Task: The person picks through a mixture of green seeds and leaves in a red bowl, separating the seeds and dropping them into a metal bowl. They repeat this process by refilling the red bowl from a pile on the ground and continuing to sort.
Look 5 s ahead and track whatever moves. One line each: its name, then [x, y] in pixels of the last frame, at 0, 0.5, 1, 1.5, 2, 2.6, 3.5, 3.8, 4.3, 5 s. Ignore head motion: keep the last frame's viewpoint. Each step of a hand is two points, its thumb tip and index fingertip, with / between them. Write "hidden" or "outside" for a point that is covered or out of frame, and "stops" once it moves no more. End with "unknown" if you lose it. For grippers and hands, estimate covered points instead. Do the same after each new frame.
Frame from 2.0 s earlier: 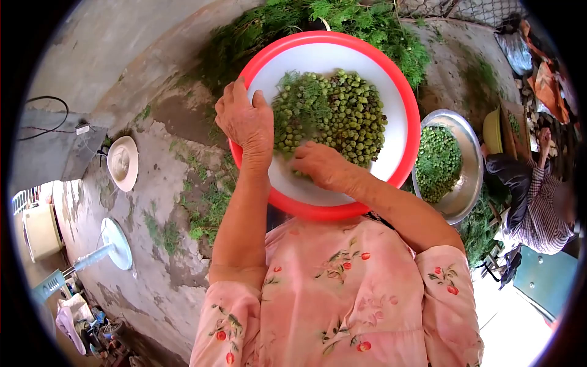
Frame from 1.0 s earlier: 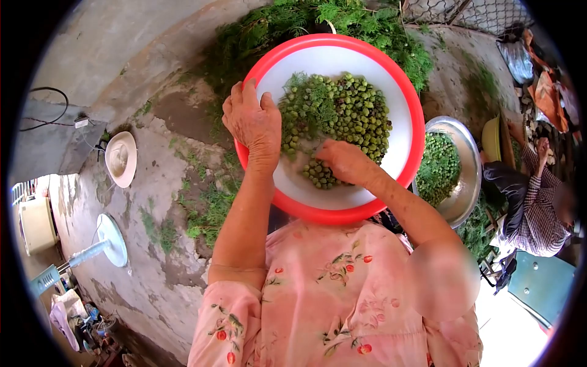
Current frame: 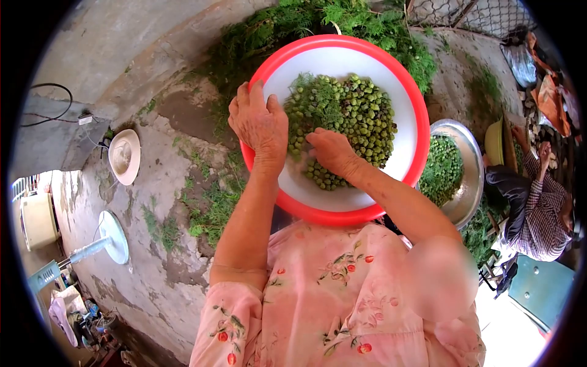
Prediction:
right hand: [312, 151]/[312, 144] [322, 142]/[323, 138] [448, 146]/[449, 137] [323, 143]/[318, 128] [337, 125]/[339, 120] [334, 118]/[337, 108] [334, 120]/[341, 115] [342, 117]/[347, 111] [361, 108]/[357, 108] [347, 117]/[344, 111]

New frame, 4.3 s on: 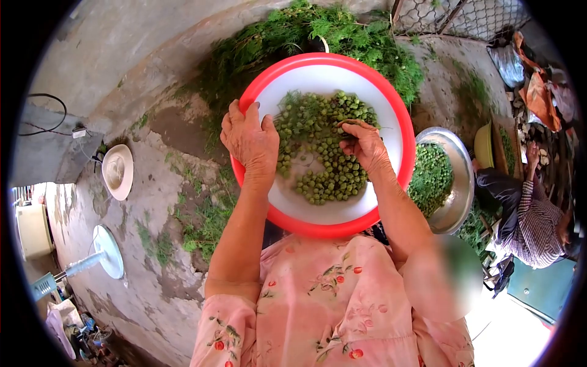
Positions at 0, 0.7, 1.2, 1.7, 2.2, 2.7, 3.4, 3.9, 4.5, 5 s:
right hand: [346, 123]/[343, 123] [334, 132]/[331, 126] [330, 137]/[330, 130] [445, 163]/[450, 154] [347, 153]/[343, 141] [290, 171]/[272, 158] [297, 179]/[294, 169] [306, 161]/[308, 154] [299, 162]/[300, 157] [276, 162]/[276, 154]

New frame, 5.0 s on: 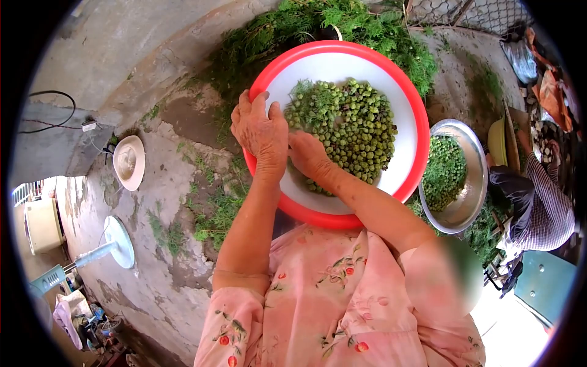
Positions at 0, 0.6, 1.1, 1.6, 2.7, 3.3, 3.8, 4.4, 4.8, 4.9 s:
right hand: [290, 150]/[290, 143] [385, 121]/[383, 116] [422, 134]/[421, 125] [309, 171]/[303, 174] [308, 172]/[307, 172] [309, 171]/[309, 169] [445, 136]/[446, 127] [340, 142]/[330, 136] [334, 158]/[329, 153] [330, 154]/[328, 150]

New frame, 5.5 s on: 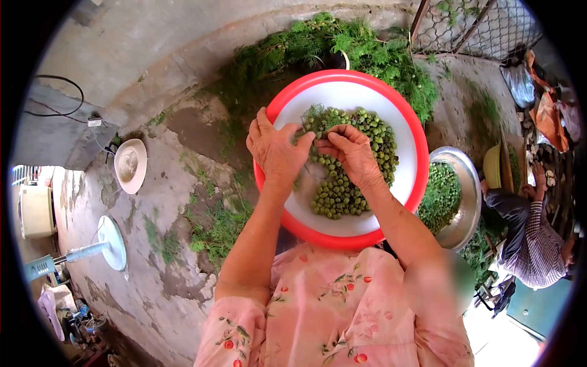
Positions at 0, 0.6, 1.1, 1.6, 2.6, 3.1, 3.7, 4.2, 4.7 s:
left hand: [307, 136]/[297, 127] [302, 142]/[298, 132] [299, 142]/[297, 134] [298, 141]/[297, 132] [299, 143]/[297, 134] [298, 143]/[297, 134] [295, 145]/[300, 137] [292, 145]/[301, 138] [288, 141]/[297, 134]
right hand: [332, 134]/[329, 132] [347, 126]/[343, 125] [328, 161]/[327, 161] [308, 172]/[314, 163] [316, 162]/[315, 161] [316, 167]/[316, 165] [438, 156]/[439, 151] [360, 163]/[350, 150] [343, 184]/[335, 179]

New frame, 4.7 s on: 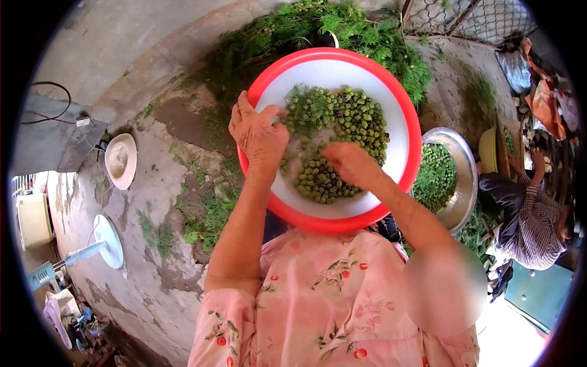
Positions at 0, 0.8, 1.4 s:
left hand: [272, 122]/[281, 114] [261, 121]/[271, 108] [261, 119]/[270, 109]
right hand: [332, 165]/[324, 161] [290, 151]/[278, 138] [305, 164]/[289, 152]

